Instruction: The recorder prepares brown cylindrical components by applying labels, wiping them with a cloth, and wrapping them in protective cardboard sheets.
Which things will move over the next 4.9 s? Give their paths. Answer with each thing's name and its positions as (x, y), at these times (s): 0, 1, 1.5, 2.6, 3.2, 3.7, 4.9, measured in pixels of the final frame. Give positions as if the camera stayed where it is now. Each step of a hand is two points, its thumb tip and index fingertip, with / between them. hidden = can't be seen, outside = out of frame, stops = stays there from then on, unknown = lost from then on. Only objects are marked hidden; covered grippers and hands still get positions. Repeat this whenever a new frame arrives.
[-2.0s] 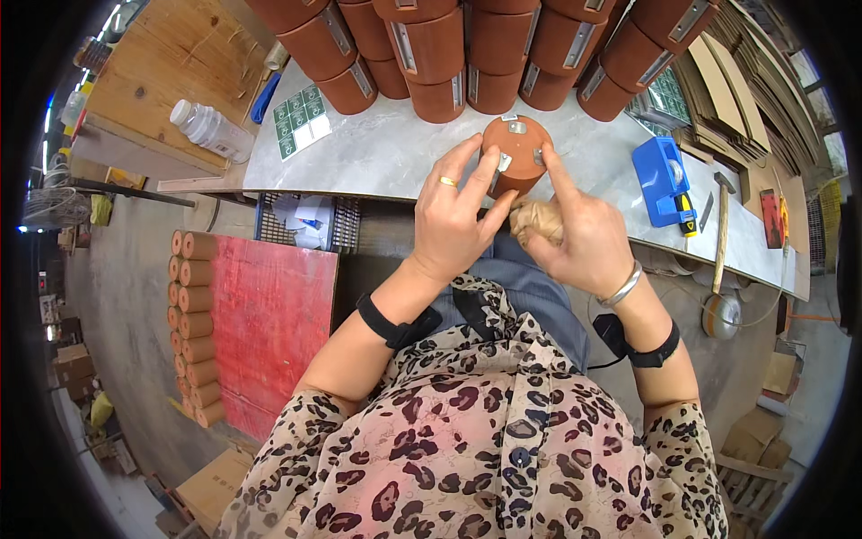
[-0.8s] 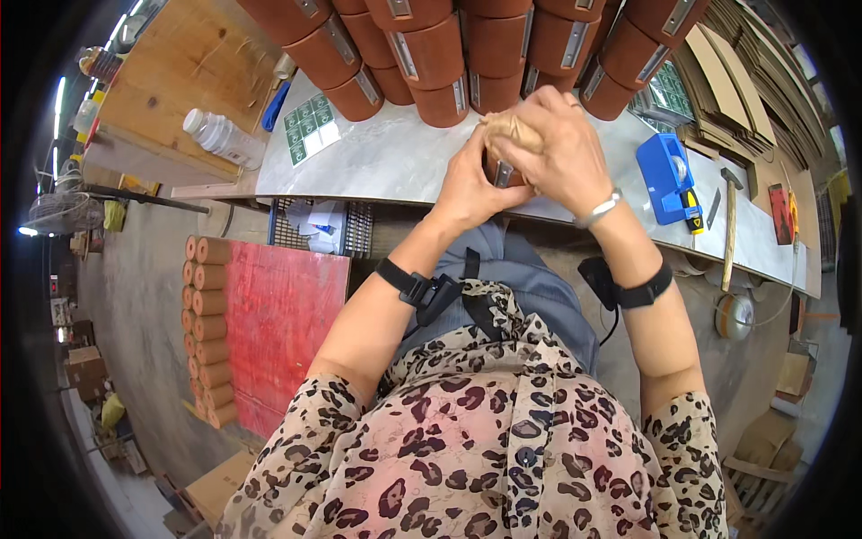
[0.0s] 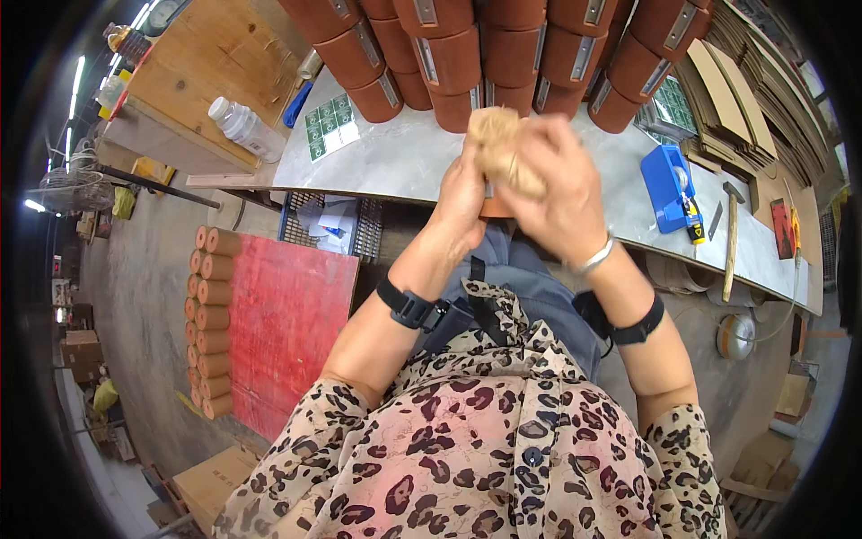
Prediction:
brown cylinder with metal strips: (496, 202) (483, 148) (461, 169) (472, 184) (474, 198) (482, 174) (513, 176)
crumpled tan cloth: (502, 148) (486, 203) (603, 192) (574, 198) (585, 164) (499, 196) (708, 192)
left hand: (467, 123)/(503, 130) (460, 134)/(508, 145) (428, 144)/(487, 137) (421, 155)/(485, 156) (420, 167)/(490, 172) (426, 157)/(493, 160) (467, 150)/(507, 148)
right hand: (504, 177)/(506, 145) (491, 224)/(489, 197) (593, 190)/(601, 169) (563, 197)/(572, 182) (570, 146)/(579, 135) (490, 234)/(499, 204) (768, 323)/(778, 284)

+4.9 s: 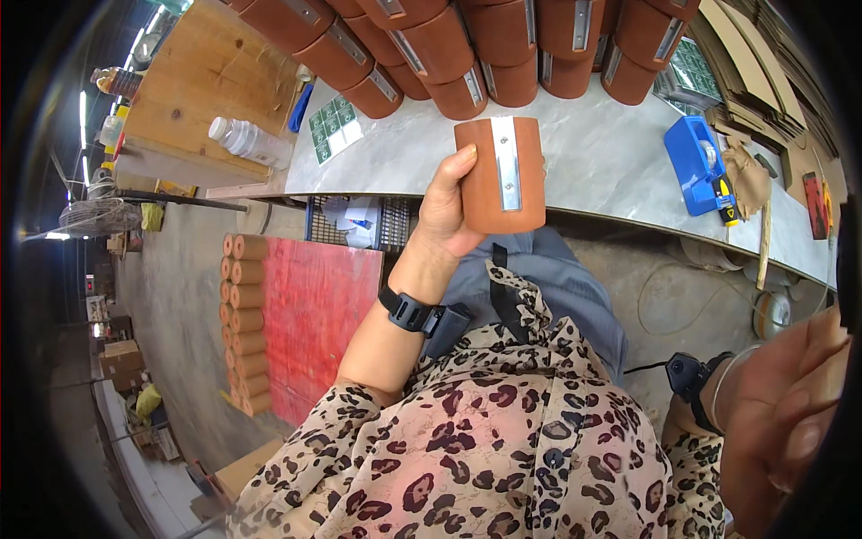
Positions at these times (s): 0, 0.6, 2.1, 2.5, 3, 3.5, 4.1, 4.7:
brown cylinder with metal strips: (501, 174) (494, 170) (507, 170) (550, 141) (564, 143) stops
sheet of green labels: (334, 128) (334, 128) (334, 128) (334, 128) (361, 156) (504, 283) (467, 220) (466, 233)
left hand: (466, 140)/(516, 131) (461, 129)/(512, 119) (517, 137)/(545, 120) (370, 157)/(346, 121) (351, 205)/(352, 184) (475, 277)/(469, 264) (387, 211)/(417, 168) (481, 227)/(483, 195)
right hand: (799, 343)/(814, 299) (794, 415)/(807, 373) (564, 189)/(573, 138) (573, 177)/(591, 137) (641, 165)/(657, 137) (506, 214)/(495, 157) (520, 186)/(530, 205) (503, 204)/(520, 215)

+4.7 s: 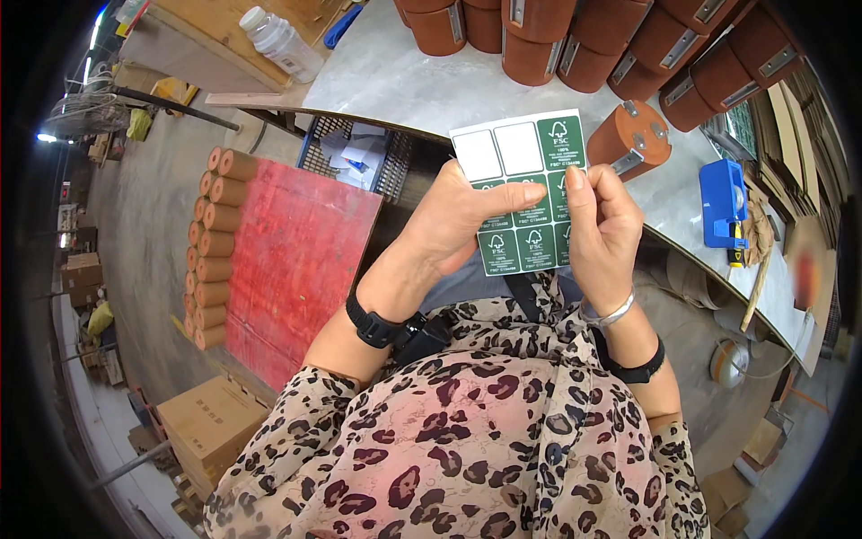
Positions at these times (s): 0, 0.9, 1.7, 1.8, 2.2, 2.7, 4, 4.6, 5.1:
brown cylinder with metal strips: (629, 140) (629, 140) (629, 140) (629, 140) (629, 140) (629, 140) (629, 140) (626, 165) (629, 171)
sheet of green labels: (525, 193) (516, 202) (362, 59) stops
single green label: (562, 139) hidden (620, 195) (613, 201) (570, 198) (584, 203) (669, 201) (651, 182) (649, 179)
left hand: (542, 191)/(544, 161) (540, 203)/(544, 177) (360, 52)/(331, 40) (372, 63)/(335, 39) (541, 207)/(540, 205) (565, 216)/(569, 209) (615, 185)/(593, 103) (633, 120)/(640, 138) (633, 125)/(643, 143)
right hand: (564, 176)/(574, 192) (568, 186)/(569, 178) (643, 202)/(641, 205) (636, 206)/(634, 209) (594, 198)/(598, 201) (605, 205)/(604, 211) (679, 201)/(676, 209) (672, 174)/(663, 186) (670, 172)/(660, 184)

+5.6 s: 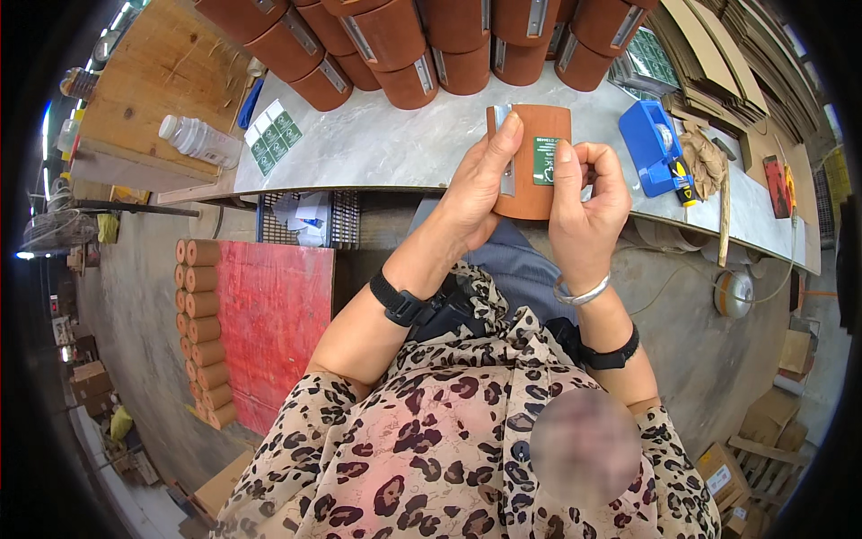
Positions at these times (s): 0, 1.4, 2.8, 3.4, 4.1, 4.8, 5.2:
brown cylinder with metal strips: (529, 162) (426, 206) (491, 186) (524, 148) (533, 155) hidden hidden
single green label: (544, 160) (422, 202) (501, 175) hidden hidden hidden hidden
cardboard wrapping sheet: hidden (685, 30) (538, 198) (530, 219) (533, 225) (530, 154) (528, 152)
left hand: (507, 114)/(542, 129) (405, 208)/(441, 187) (480, 174)/(505, 183) (525, 187)/(512, 123) (535, 188)/(522, 128) (506, 122)/(523, 127) (530, 149)/(521, 136)
right hand: (558, 146)/(564, 160) (689, 65)/(720, 76) (556, 296)/(578, 243) (576, 272)/(563, 243) (578, 270)/(568, 242) (560, 146)/(566, 128) (552, 141)/(562, 126)

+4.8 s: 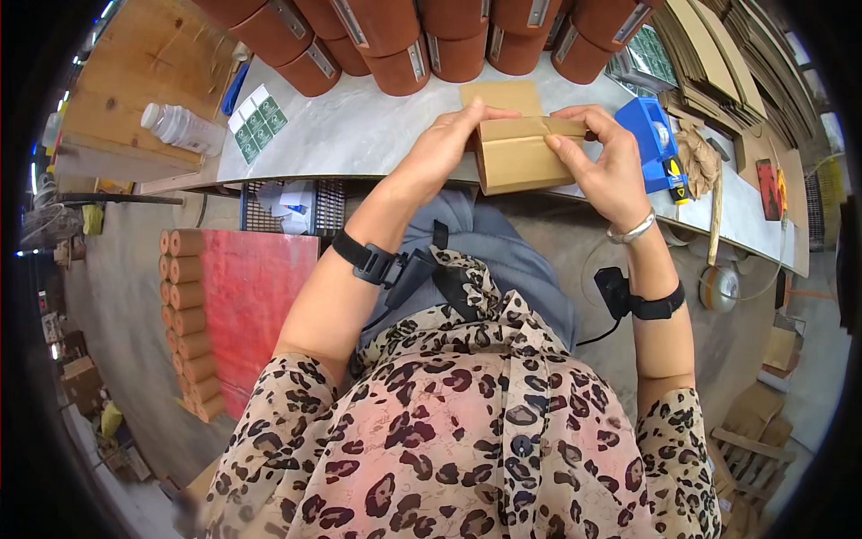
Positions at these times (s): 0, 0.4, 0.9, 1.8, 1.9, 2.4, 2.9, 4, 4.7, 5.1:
cardboard wrapping sheet: (523, 146) (521, 143) (518, 146) (519, 145) (514, 142) (522, 112) (519, 138) (528, 158) (526, 168) (561, 156)
left hand: (500, 112)/(516, 118) (524, 141)/(514, 126) (509, 126)/(516, 121) (506, 112)/(516, 123) (505, 106)/(514, 118) (455, 138)/(459, 135) (521, 137)/(514, 127) (538, 167)/(507, 106) (509, 159)/(555, 150) (551, 165)/(537, 114)
right hand: (554, 139)/(562, 120) (547, 134)/(557, 119) (541, 112)/(545, 97) (513, 200)/(523, 129) (513, 190)/(518, 120) (494, 119)/(511, 97) (514, 99)/(508, 126) (504, 158)/(541, 99) (543, 180)/(538, 176) (565, 190)/(568, 156)

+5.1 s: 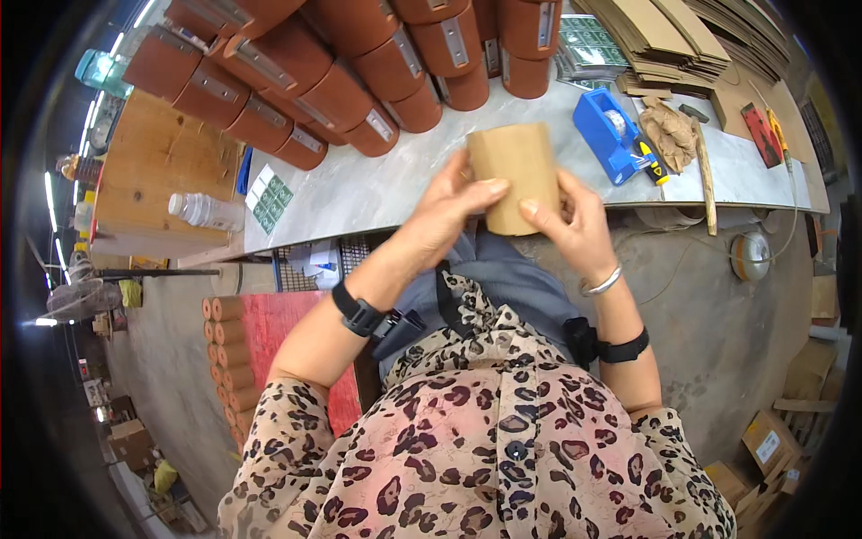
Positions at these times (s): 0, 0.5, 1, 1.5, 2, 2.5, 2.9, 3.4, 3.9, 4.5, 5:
brown cylinder with metal strips: hidden hidden hidden hidden hidden hidden (527, 147) (331, 307) (297, 366) (269, 322) (250, 311)
cardboard wrapping sheet: (515, 178) (574, 113) (589, 118) (588, 116) (594, 131) (575, 152) (516, 186) (312, 294) (303, 367) (277, 324) (258, 311)
left hand: (501, 190)/(488, 145) (590, 119)/(581, 98) (606, 124)/(597, 100) (607, 123)/(597, 100) (610, 158)/(595, 108) (591, 180)/(580, 122) (502, 214)/(521, 130) (293, 306)/(317, 277) (277, 373)/(286, 359) (275, 338)/(280, 328) (263, 318)/(265, 310)
right hand: (522, 208)/(526, 175) (635, 142)/(636, 148) (626, 136)/(621, 150) (629, 181)/(627, 197) (621, 157)/(626, 168) (592, 157)/(617, 159) (513, 218)/(546, 131) (379, 223)/(358, 198) (421, 209)/(367, 185) (418, 212)/(374, 183) (419, 224)/(380, 196)

